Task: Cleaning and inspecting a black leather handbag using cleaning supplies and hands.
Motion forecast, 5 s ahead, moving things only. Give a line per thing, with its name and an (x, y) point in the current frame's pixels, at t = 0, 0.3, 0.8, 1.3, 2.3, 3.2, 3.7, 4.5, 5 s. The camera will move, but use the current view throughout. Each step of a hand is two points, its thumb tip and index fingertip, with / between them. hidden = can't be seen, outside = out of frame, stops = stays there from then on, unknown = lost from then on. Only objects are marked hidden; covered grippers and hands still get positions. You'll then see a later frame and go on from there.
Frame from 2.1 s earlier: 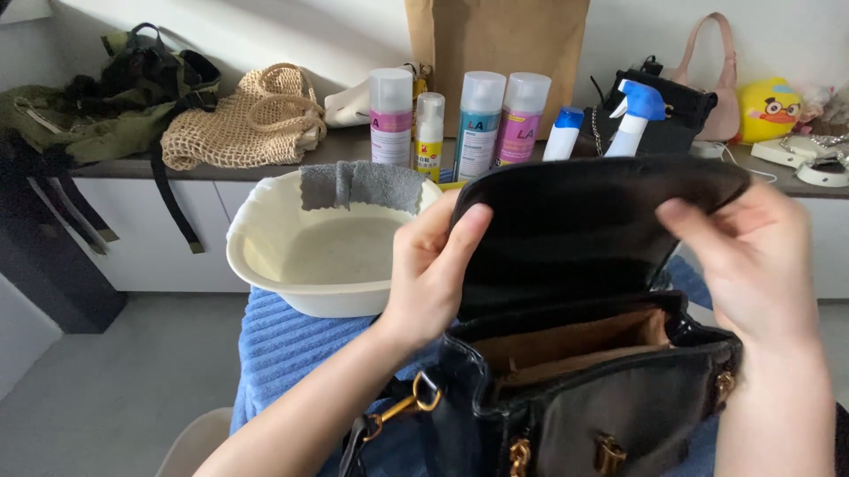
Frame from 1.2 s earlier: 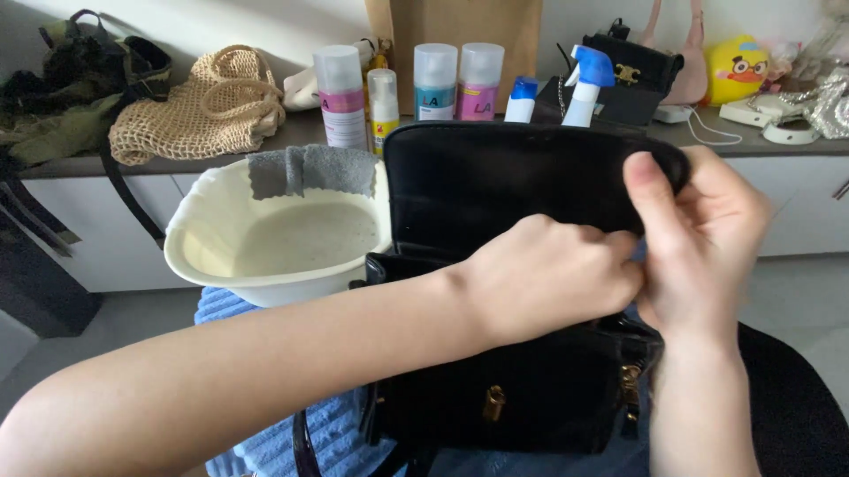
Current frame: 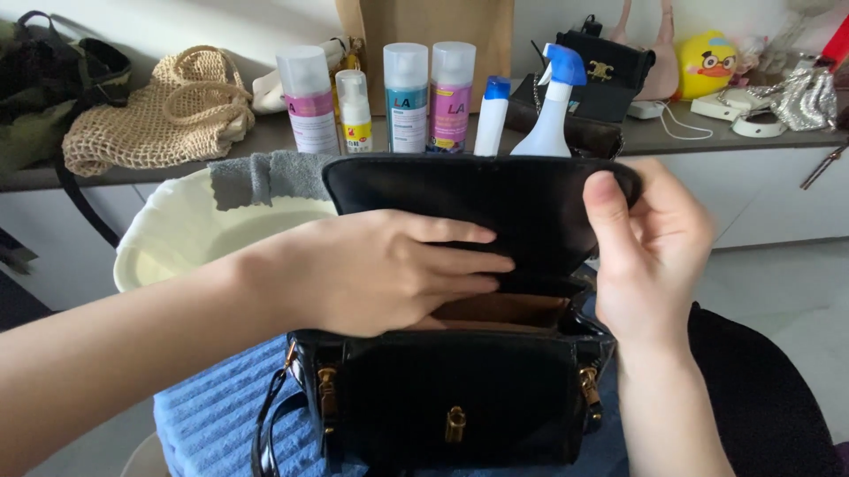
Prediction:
black leather handbag: (458, 342) (455, 331) (469, 327) (470, 310) (455, 333) (470, 316) (465, 318) (470, 318) (474, 313)
left hand: (438, 326)/(469, 292) (382, 333)/(386, 296) (394, 435)/(392, 335) (588, 368)/(584, 381) (363, 398)/(332, 350) outside/(432, 331) (506, 473)/(549, 444) outside outside/(363, 375)
right hand: (600, 175)/(602, 209) (595, 179)/(601, 218) (609, 173)/(613, 218) (606, 167)/(628, 224) (601, 183)/(620, 232) (591, 184)/(613, 232) (592, 186)/(610, 234) (600, 192)/(616, 234) (604, 192)/(598, 176)

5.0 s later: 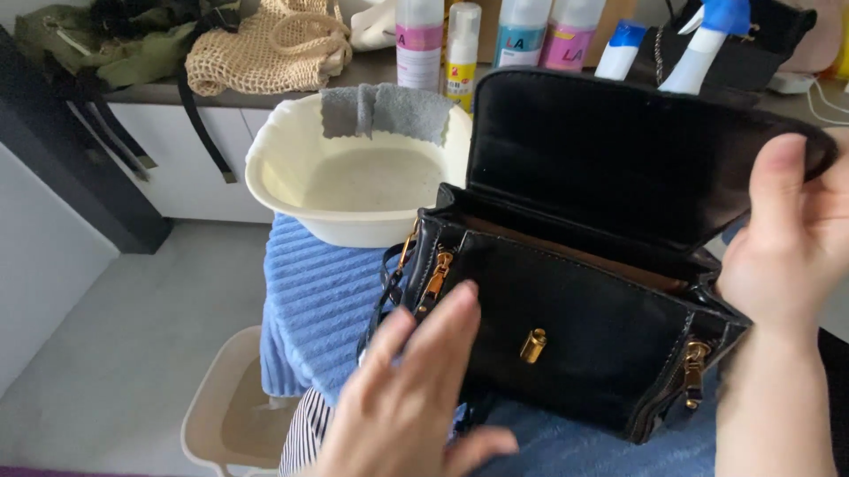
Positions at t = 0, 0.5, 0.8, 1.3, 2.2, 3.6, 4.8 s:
left hand: (516, 436)/(473, 302) (531, 399)/(482, 271) (565, 447)/(534, 311) (541, 442)/(501, 308) (631, 438)/(576, 274) (667, 410)/(742, 390) (546, 469)/(580, 443)
right hand: (793, 144)/(779, 127) (783, 148)/(769, 153) (778, 149)/(779, 118) (777, 150)/(763, 136) (776, 152)/(764, 180) (777, 147)/(771, 203) (778, 149)/(769, 202)

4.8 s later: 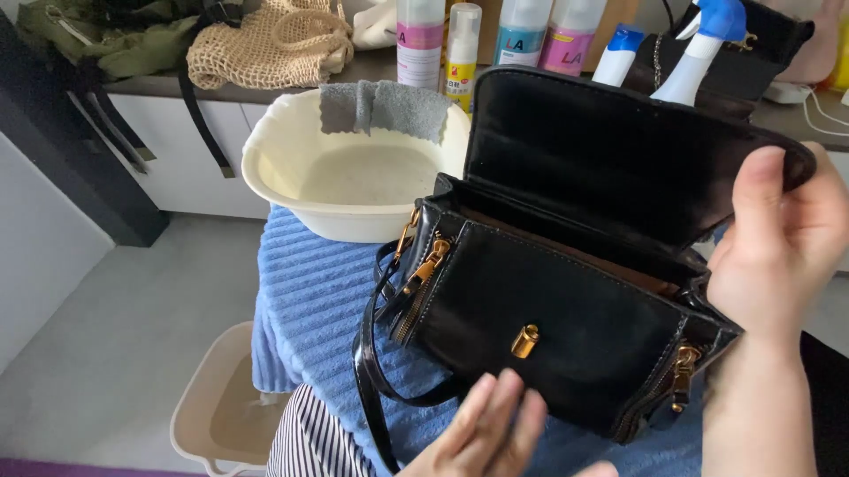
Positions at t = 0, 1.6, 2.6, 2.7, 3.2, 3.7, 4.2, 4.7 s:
black leather handbag: (577, 265) (580, 262) (585, 273) (583, 271) (547, 294) (591, 297) (554, 308) (555, 304)
left hand: (535, 462)/(570, 437) (649, 453)/(656, 377) (505, 282)/(448, 154) (501, 286)/(439, 164) (433, 327)/(404, 258) (648, 328)/(655, 196) (577, 371)/(597, 235) (523, 386)/(556, 281)
right hand: (774, 149)/(764, 202) (766, 148)/(754, 186) (763, 160)/(758, 207) (768, 168)/(758, 198) (647, 306)/(625, 255) (577, 407)/(584, 388) (519, 367)/(567, 260) (573, 382)/(587, 314)

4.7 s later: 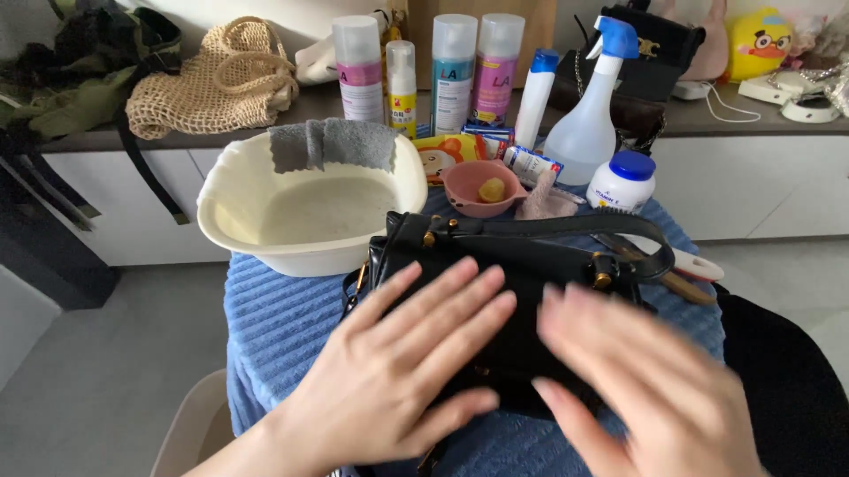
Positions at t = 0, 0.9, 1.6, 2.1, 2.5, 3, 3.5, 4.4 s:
black leather handbag: (511, 318) (502, 316) (499, 321) (509, 322) (510, 324) (523, 337) (506, 363) (513, 379)
left hand: (494, 395)/(508, 298) (486, 237)/(430, 245) (477, 240)/(428, 243) (472, 244)/(436, 242) (465, 246)/(439, 243) (461, 263)/(440, 252) (483, 401)/(443, 299) (503, 448)/(443, 321)
right hand: (536, 383)/(539, 322) (469, 387)/(535, 279) (452, 326)/(498, 251) (538, 469)/(543, 383) (574, 392)/(674, 284) outside/(607, 397) outside/(598, 414) outside/(578, 476)

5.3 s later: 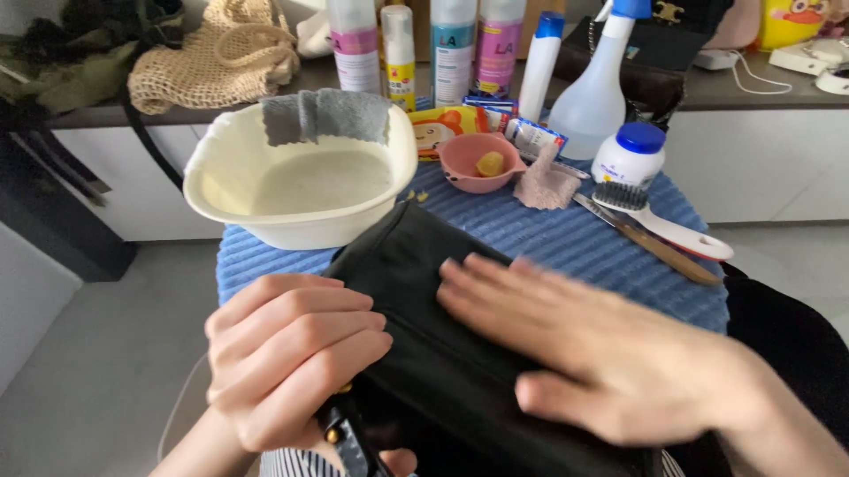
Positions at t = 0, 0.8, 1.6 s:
black leather handbag: (471, 364) (452, 345) (433, 349)
left hand: (407, 466)/(389, 342) (358, 436)/(362, 342) (313, 386)/(351, 370)
right hand: (517, 385)/(449, 291) (460, 290)/(468, 209) (449, 350)/(380, 295)

